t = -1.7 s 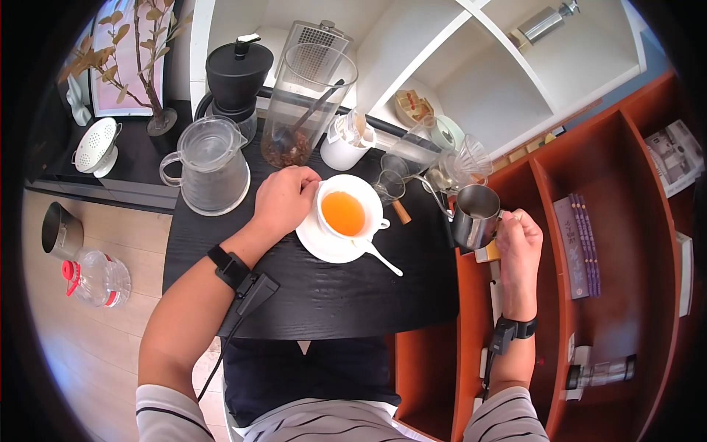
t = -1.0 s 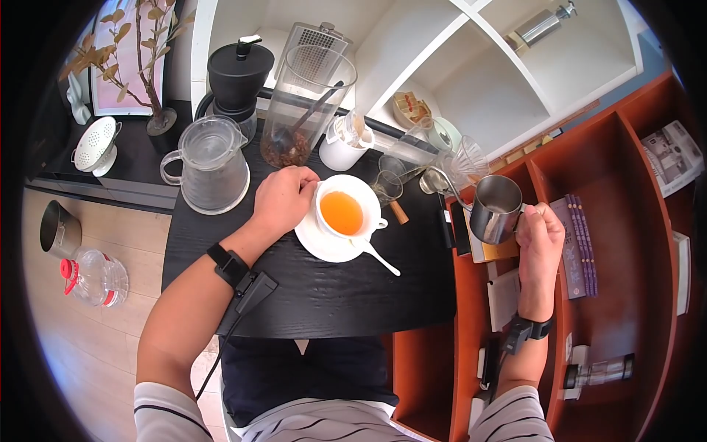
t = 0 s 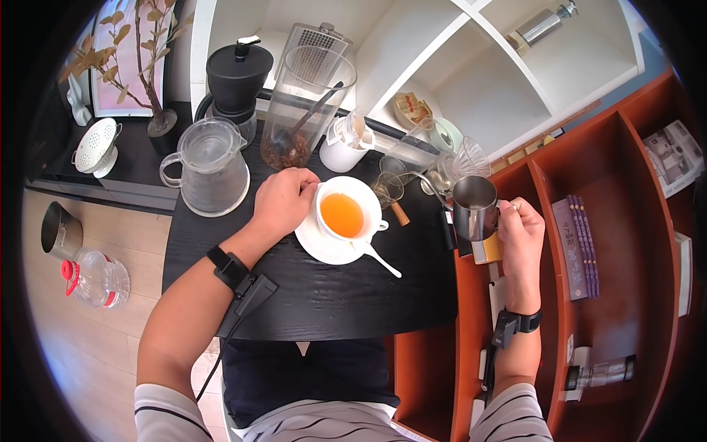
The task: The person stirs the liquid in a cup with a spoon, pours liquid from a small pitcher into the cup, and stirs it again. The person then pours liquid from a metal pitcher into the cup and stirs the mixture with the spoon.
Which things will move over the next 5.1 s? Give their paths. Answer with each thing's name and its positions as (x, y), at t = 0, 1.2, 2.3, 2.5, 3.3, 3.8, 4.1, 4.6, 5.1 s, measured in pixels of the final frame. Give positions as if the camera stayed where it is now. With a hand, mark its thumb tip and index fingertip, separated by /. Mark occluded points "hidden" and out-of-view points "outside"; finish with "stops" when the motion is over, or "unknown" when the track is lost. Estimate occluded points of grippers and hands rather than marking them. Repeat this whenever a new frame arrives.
metal gooseneck pitcher: (474, 207) (467, 217) (445, 237) (438, 236) (434, 218) (441, 216) stops
right hand: (502, 201)/(502, 220) (496, 209)/(493, 227) (472, 246)/(472, 263) (462, 248)/(462, 263) (460, 227)/(452, 228) (408, 230)/(420, 212) (394, 213)/(393, 214) (386, 197)/(379, 205) (388, 201)/(378, 205)

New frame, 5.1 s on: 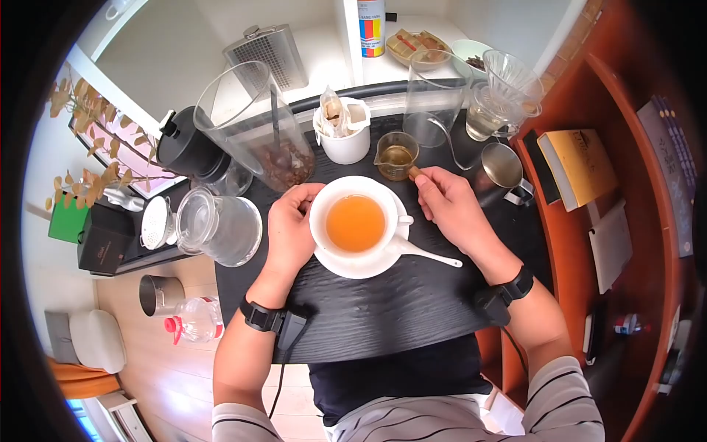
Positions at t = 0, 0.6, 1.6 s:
small glass pitcher with wooden handle: (397, 156) (398, 158) (372, 127)
right hand: (416, 177)/(410, 183) (420, 173)/(408, 186) (421, 147)/(405, 158)

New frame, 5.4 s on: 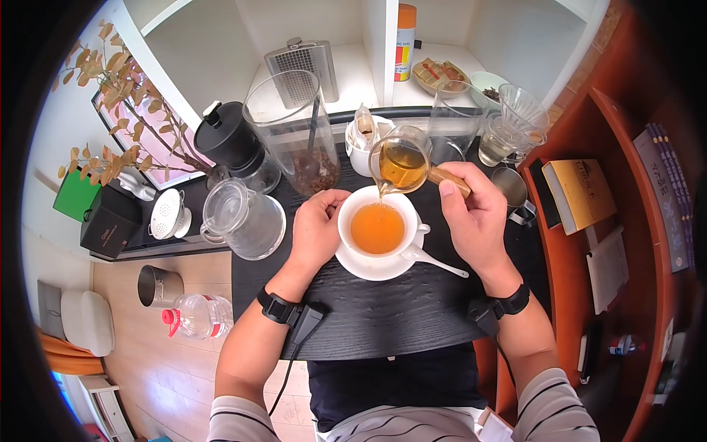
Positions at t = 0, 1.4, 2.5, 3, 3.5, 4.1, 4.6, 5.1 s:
small glass pitcher with wooden handle: (401, 161) (384, 171) (395, 178) (370, 183) (396, 164) (378, 191) (399, 155) (426, 177)
right hand: (438, 182)/(435, 173) (421, 198)/(421, 181) (434, 192)/(433, 181) (406, 210)/(405, 189) (430, 189)/(430, 170) (419, 214)/(414, 192) (435, 179)/(427, 167) (452, 188)/(437, 199)

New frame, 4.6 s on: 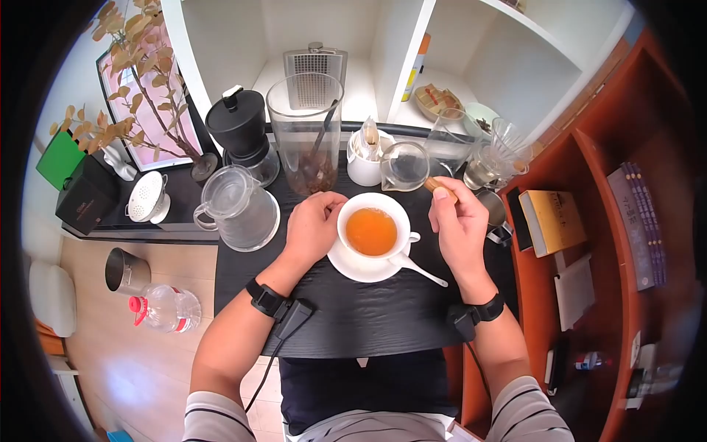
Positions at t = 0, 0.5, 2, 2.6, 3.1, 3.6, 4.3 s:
small glass pitcher with wooden handle: (404, 167) (420, 191) (411, 189) stops
right hand: (433, 192)/(427, 181) (442, 204)/(426, 212) (405, 243)/(416, 231) (410, 245)/(410, 238) (412, 250)/(411, 243) (420, 238)/(419, 232) (425, 214)/(431, 202)

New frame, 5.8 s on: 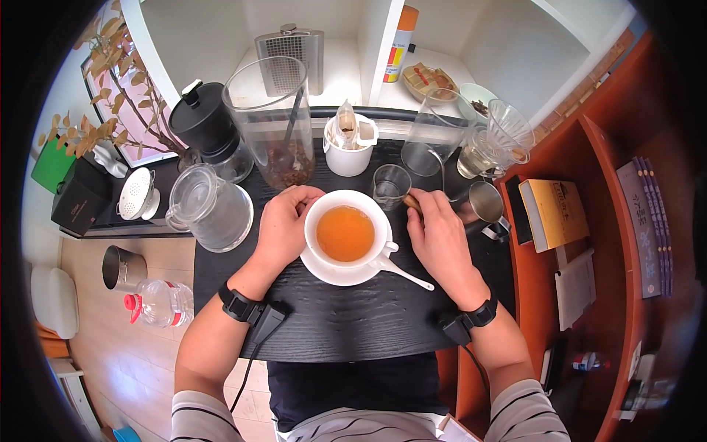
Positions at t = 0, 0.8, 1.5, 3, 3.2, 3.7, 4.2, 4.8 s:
right hand: (411, 211)/(414, 193) (408, 212)/(414, 194) (404, 211)/(414, 210) (404, 208)/(413, 207) (402, 210)/(412, 204) (407, 210)/(417, 196) (408, 220)/(414, 217) (409, 277)/(421, 263)

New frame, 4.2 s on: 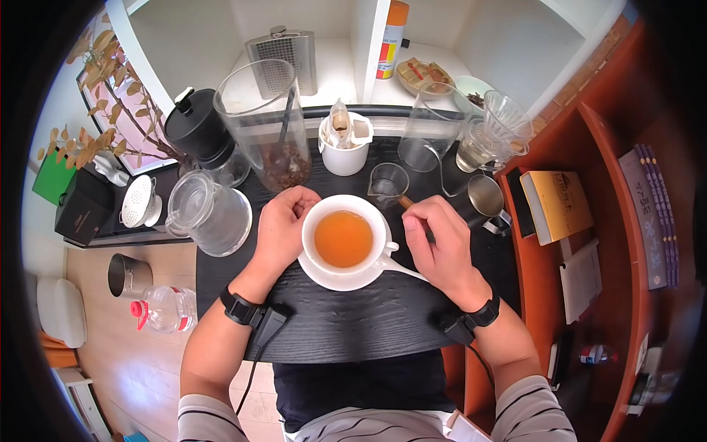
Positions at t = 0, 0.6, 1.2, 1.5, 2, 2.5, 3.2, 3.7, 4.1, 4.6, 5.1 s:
white ceramic spoon: (405, 271) (405, 271) (415, 268) (377, 219) (370, 216) (367, 230) (354, 227) (368, 216) (365, 227) (356, 227) (359, 219)
right hand: (405, 218)/(411, 214) (409, 275)/(420, 261) (424, 286)/(424, 280) (392, 222)/(388, 214) (379, 197)/(372, 198) (384, 191)/(378, 202) (387, 198)/(373, 204) (382, 196)/(374, 201) (392, 188)/(379, 200) (389, 193)/(375, 204) (382, 201)/(372, 205)

